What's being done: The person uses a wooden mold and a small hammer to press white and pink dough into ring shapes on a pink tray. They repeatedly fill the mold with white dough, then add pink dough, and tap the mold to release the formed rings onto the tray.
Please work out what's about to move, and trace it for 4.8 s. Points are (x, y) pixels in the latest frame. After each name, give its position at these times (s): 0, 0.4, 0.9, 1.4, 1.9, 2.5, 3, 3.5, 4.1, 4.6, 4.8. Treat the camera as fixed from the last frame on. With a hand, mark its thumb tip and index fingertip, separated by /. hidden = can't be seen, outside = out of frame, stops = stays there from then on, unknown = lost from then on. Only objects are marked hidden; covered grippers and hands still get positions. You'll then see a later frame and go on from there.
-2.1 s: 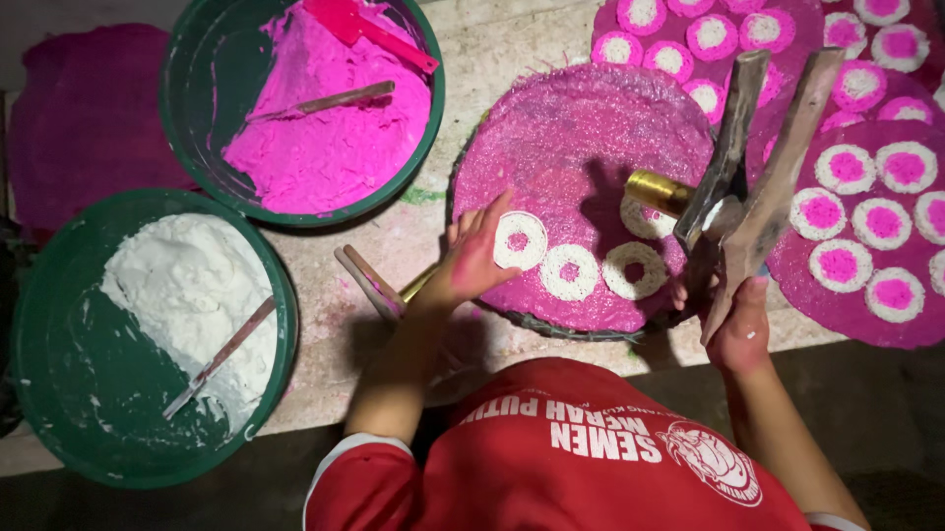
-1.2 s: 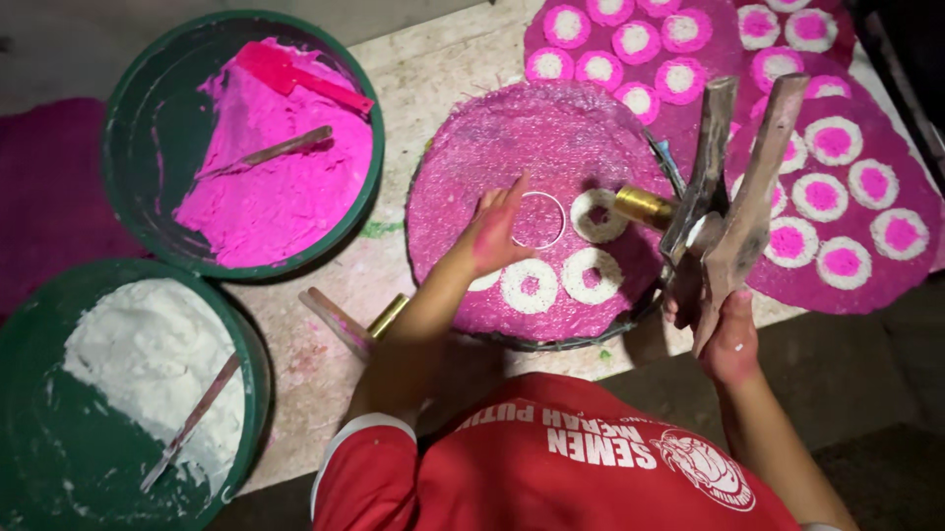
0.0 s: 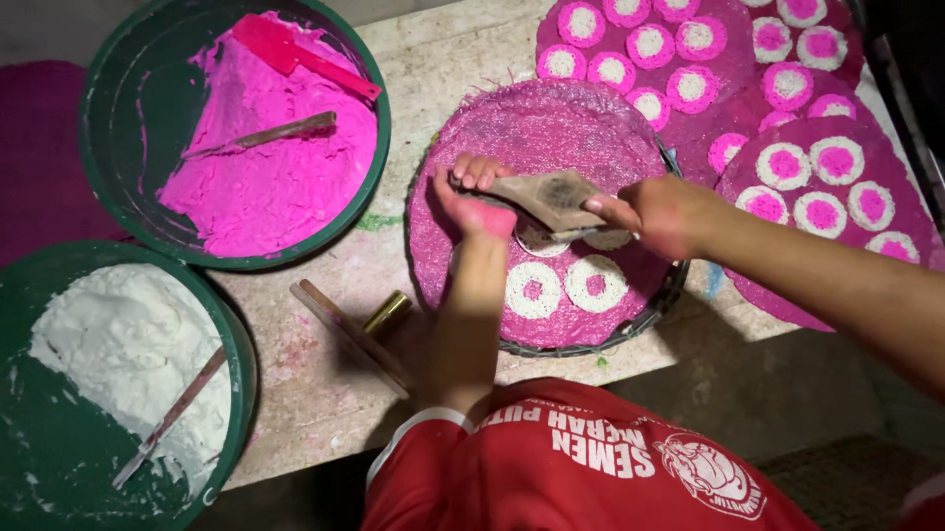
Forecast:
wooden dough press with brass nozzle: (555, 204) (539, 197) (612, 166) (739, 200) (545, 394) outside outside outside outside outside outside
thin white guide ring: (542, 240) (542, 240) (542, 240) (550, 233) (450, 198) stops
wooden spatula smeared with white dough: (173, 414) (173, 414) (173, 414) (173, 414) (173, 414) (173, 414) (173, 414) (173, 414) (173, 414) (192, 434) (177, 438)
left hand: (436, 162)/(459, 176) (408, 149)/(438, 168) (495, 149)/(522, 146) (555, 261)/(527, 180) (597, 443)/(592, 431) outside outside outside outside outside outside
right hand: (588, 204)/(629, 234) (569, 204)/(597, 213) (664, 169)/(685, 198) (798, 244)/(739, 278) (642, 462)/(674, 410) outside (256, 417)/(216, 428) outside outside (165, 470)/(136, 451) (153, 482)/(129, 482)

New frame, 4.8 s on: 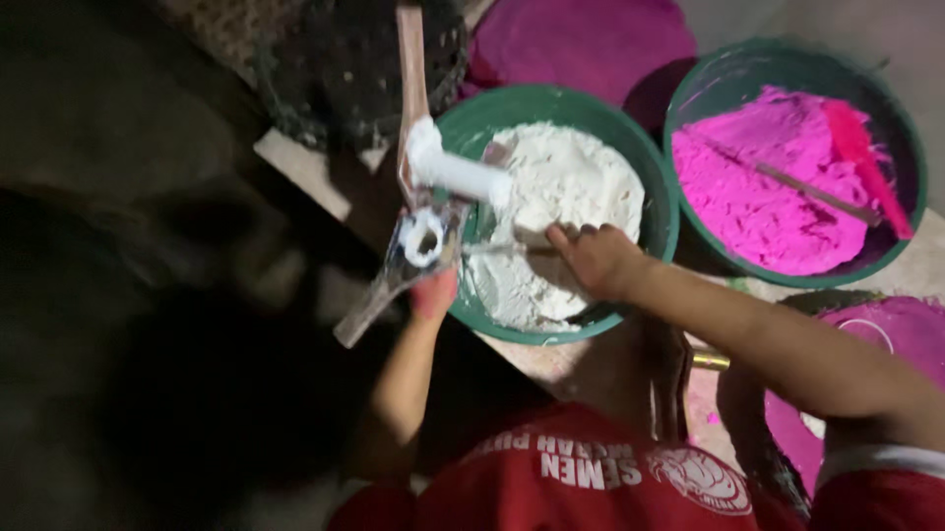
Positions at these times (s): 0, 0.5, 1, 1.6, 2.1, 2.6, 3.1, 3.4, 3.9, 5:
wooden dough press with brass nozzle: (424, 224) (412, 224) (420, 219) (424, 212) (444, 199) (598, 239) (573, 193) (579, 197) (586, 225) (445, 166)
wooden spatula smeared with white dough: (524, 251) (634, 307) (614, 282) (529, 232) (597, 262) (640, 248) (614, 241) (648, 227) (643, 256) (585, 255)
left hand: (452, 235)/(423, 210) (452, 234)/(429, 210) (451, 223)/(417, 198) (451, 217)/(423, 195) (471, 208)/(440, 181) (609, 257)/(614, 211) (543, 178)/(562, 153) (597, 211)/(558, 143) (595, 239)/(572, 152) (473, 191)/(470, 176)
right hand: (568, 270)/(546, 252) (726, 321)/(676, 297) (648, 297)/(618, 275) (543, 262)/(549, 257) (658, 282)/(631, 263) (681, 282)/(691, 274) (683, 326)/(656, 241) (695, 276)/(683, 241) (705, 270)/(681, 257) (680, 312)/(657, 255)

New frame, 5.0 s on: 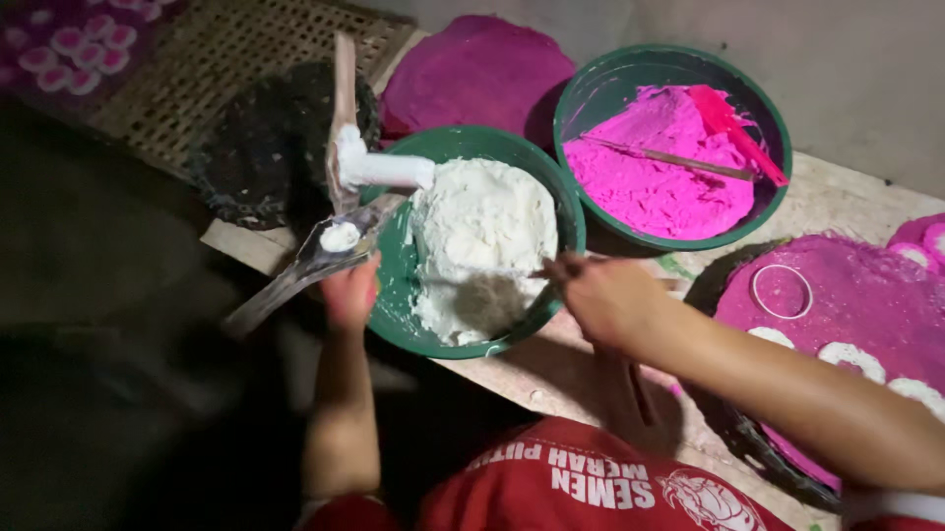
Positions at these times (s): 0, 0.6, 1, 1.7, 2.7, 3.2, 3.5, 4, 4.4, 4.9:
wooden dough press with brass nozzle: (345, 229) (651, 337) (784, 424) outside outside (928, 337) (885, 292) (881, 293) (860, 283) outside
thin white guide ring: (781, 292) (781, 292) (781, 292) (781, 292) (818, 318) (833, 302) stops
round woven tray with pink mesh liner: (842, 361) (842, 361) (842, 361) (829, 351) (918, 319) stops
left hand: (379, 244)/(373, 231) (631, 326)/(649, 310) (756, 468)/(774, 452) (751, 280)/(742, 267) (817, 349)/(821, 310) (850, 208)/(884, 210) (789, 180)/(811, 187) (793, 194)/(809, 202) (783, 175)/(796, 188) (831, 255)/(841, 245)
right hand: (588, 304)/(556, 257) (846, 295)/(807, 195) (836, 480)/(886, 434) outside outside outside/(917, 432) (940, 326)/(899, 381) (938, 325)/(913, 364) (905, 320)/(869, 346) outside

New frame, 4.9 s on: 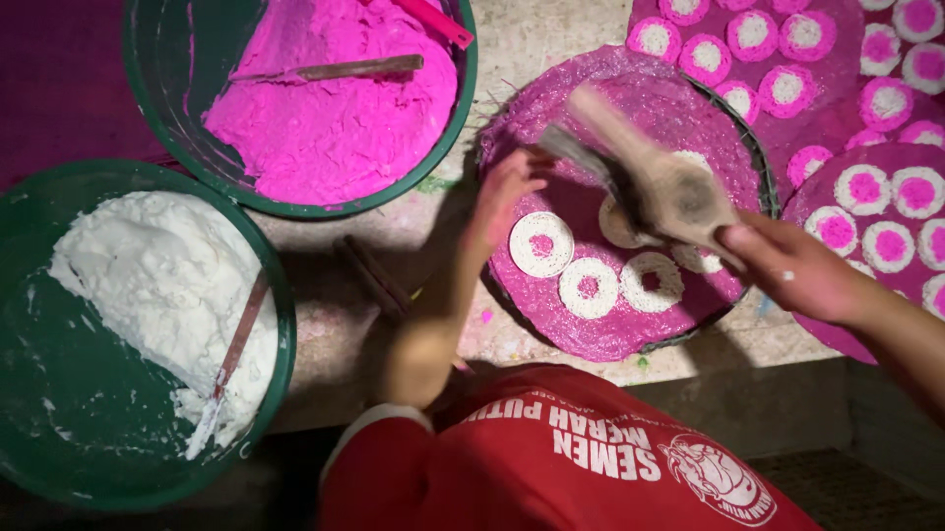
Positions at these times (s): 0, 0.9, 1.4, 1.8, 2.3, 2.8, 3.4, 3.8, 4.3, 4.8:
wooden dough press with brass nozzle: (672, 195) (830, 217) (822, 217) (822, 227) (649, 203) (588, 160) (591, 149) (603, 166) (628, 132) (716, 141)
thin white guide ring: (540, 245) (550, 250) (555, 238) (570, 183) (575, 194) (575, 194) (575, 194) (575, 194) (575, 194) (567, 196)
left hand: (536, 172)/(550, 141) (569, 267)/(555, 207) (553, 276)/(533, 184) (577, 207)/(556, 121) (563, 116)/(597, 92) (475, 79)/(488, 104) (485, 67)/(494, 94) (502, 89)/(510, 111) (534, 116)/(536, 134) (572, 208)/(547, 123)
right hand: (739, 226)/(733, 244) (901, 292)/(799, 253) (892, 289)/(788, 250) (890, 296)/(780, 251) (715, 229)/(688, 277) (630, 170)/(636, 203) (627, 162)/(644, 180) (644, 170)/(664, 204) (671, 152)/(684, 184) (755, 182)/(714, 215)

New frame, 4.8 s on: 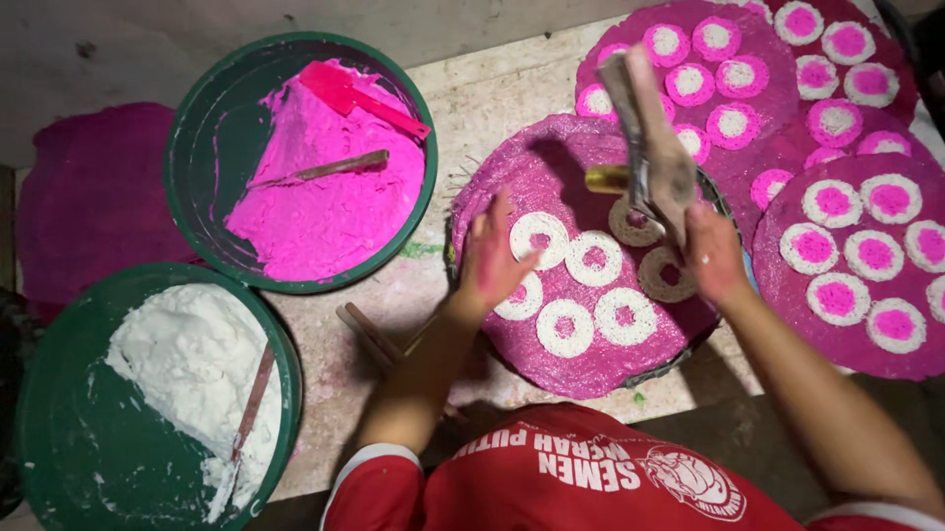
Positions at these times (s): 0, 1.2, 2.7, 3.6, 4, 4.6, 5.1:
wooden dough press with brass nozzle: (657, 174) (560, 483) outside outside outside outside outside
thin white guide ring: (537, 240) (539, 192) stops
wooden spatula smeared with white dough: (247, 420) (247, 420) (205, 502) (191, 473) (194, 488) outside outside
left hand: (540, 250)/(500, 180) (600, 454)/(621, 436) outside outside outside (145, 525)/(96, 503) (113, 523)/(36, 509)
right hand: (697, 205)/(674, 240) (660, 510)/(693, 441) (236, 457)/(200, 438) (213, 466)/(222, 451) (188, 494)/(187, 480) outside/(130, 526) outside

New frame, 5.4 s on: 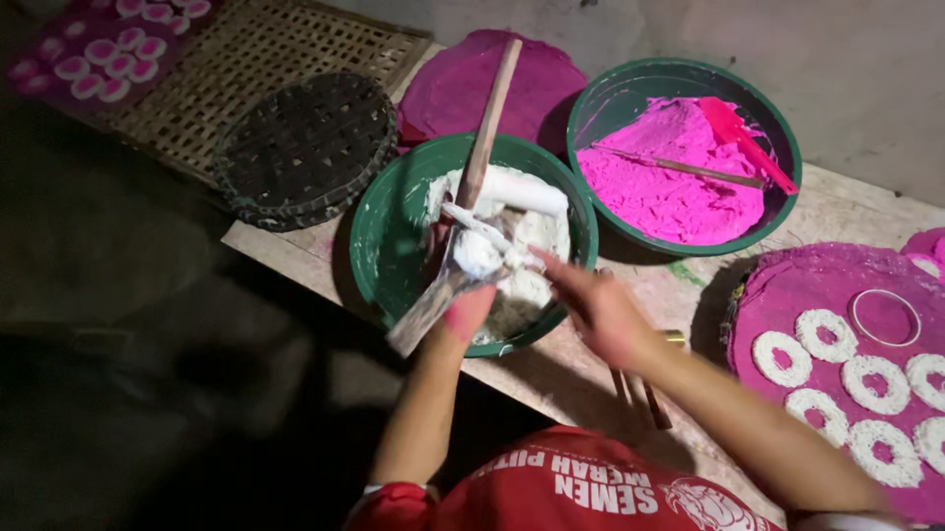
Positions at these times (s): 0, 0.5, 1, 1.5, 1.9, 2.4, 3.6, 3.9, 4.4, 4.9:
wooden dough press with brass nozzle: (472, 248) (466, 230) (541, 244) (839, 422) outside outside outside outside outside (894, 301)
thin white guide ring: (886, 317) (886, 317) (886, 317) (886, 317) (886, 317) (886, 317) (827, 344) (858, 326) (868, 308) (868, 308)
wooden spatula smeared with white dough: (509, 248) (515, 271) (533, 269) (550, 268) stops
round woven tray with pink mesh liner: (859, 383) (859, 383) (859, 383) (859, 383) (859, 383) (829, 377) (914, 361) stops
left hand: (497, 259)/(449, 204) (487, 237)/(412, 191) (529, 287)/(540, 302) (810, 483)/(836, 458) (916, 500)/outside (822, 240)/(831, 229) (819, 373)/(823, 288) (880, 360)/(859, 263) (844, 199)/(876, 213) (797, 206)/(811, 218)
right hand: (558, 291)/(539, 246) (544, 298)/(528, 262) (645, 246)/(625, 191) outside outside outside outside outside outside outside/(927, 385)

